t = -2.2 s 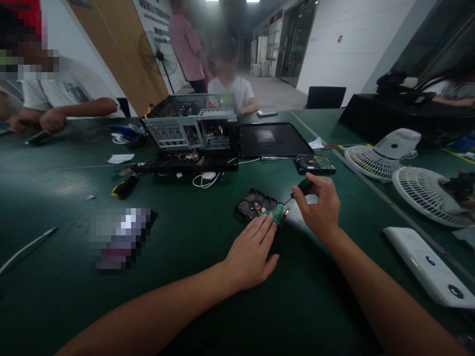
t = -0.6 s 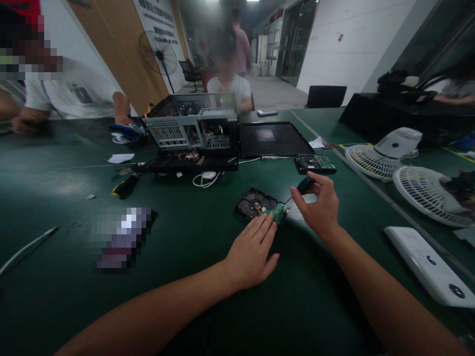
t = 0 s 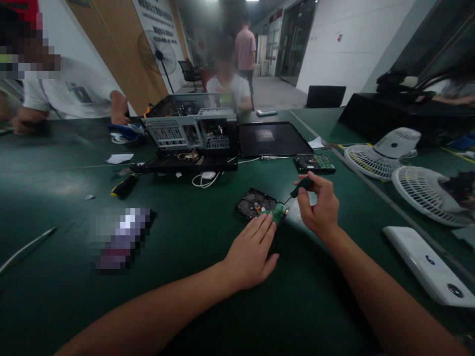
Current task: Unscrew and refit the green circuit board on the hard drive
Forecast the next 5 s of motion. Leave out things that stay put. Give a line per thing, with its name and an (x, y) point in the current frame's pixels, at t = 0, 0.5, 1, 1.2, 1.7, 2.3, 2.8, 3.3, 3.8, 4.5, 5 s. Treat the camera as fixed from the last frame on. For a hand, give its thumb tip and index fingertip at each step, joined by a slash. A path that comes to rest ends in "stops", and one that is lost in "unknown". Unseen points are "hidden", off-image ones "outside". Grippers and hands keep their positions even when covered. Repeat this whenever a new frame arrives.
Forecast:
dark green-handled screwdriver: (298, 189) (298, 189) (299, 188) (299, 190) (300, 190) (300, 188) (302, 192) (315, 185) (316, 193) (313, 194) (293, 206)
right hand: (299, 190)/(308, 173) (299, 190)/(308, 173) (300, 188)/(307, 172) (298, 188)/(305, 175) (297, 188)/(307, 176) (301, 186)/(307, 173) (299, 188)/(306, 178) (315, 183)/(329, 167) (313, 191)/(314, 190) (309, 193)/(310, 194) (286, 207)/(285, 208)

